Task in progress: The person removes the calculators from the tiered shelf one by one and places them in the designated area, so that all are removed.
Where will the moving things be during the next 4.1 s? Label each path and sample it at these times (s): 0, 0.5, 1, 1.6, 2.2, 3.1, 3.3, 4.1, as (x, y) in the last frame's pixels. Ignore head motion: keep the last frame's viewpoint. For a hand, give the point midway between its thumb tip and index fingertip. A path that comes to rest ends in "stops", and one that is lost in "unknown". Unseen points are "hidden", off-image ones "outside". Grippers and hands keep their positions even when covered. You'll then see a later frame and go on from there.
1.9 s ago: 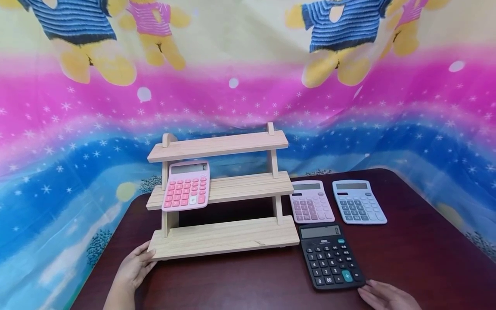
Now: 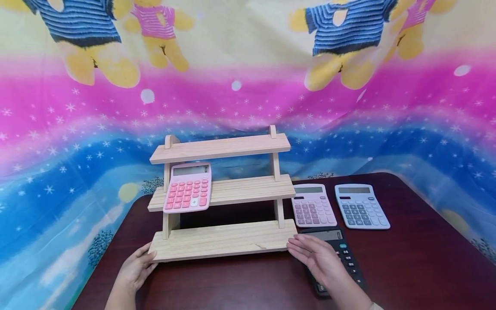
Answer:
right hand: (299, 237) (278, 229) (260, 222) (241, 211) (224, 206) (203, 208) (203, 207) (208, 208)

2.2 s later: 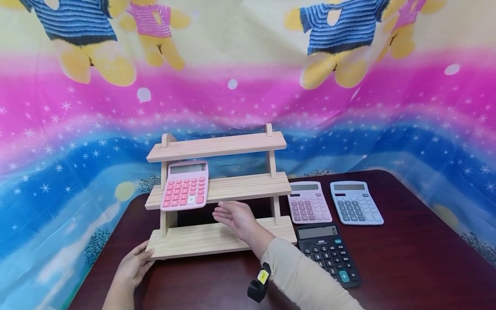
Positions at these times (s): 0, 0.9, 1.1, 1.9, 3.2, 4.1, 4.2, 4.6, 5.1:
pink calculator with bright pink keys: (185, 185) (185, 185) (186, 185) (190, 187) (213, 187) (250, 189) (256, 190) (277, 191) (299, 196)
right hand: (221, 203) (201, 205) (201, 204) (205, 206) (235, 209) (274, 211) (280, 212) (301, 214) (324, 221)

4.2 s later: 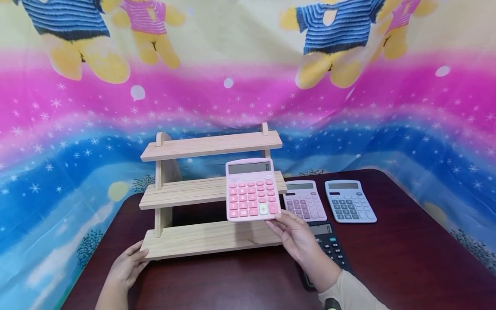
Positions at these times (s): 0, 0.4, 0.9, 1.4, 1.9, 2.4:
pink calculator with bright pink keys: (253, 189) (273, 190) (294, 195) (322, 199) (339, 206) hidden
right hand: (276, 211) (297, 213) (320, 219) (349, 225) (365, 233) unknown

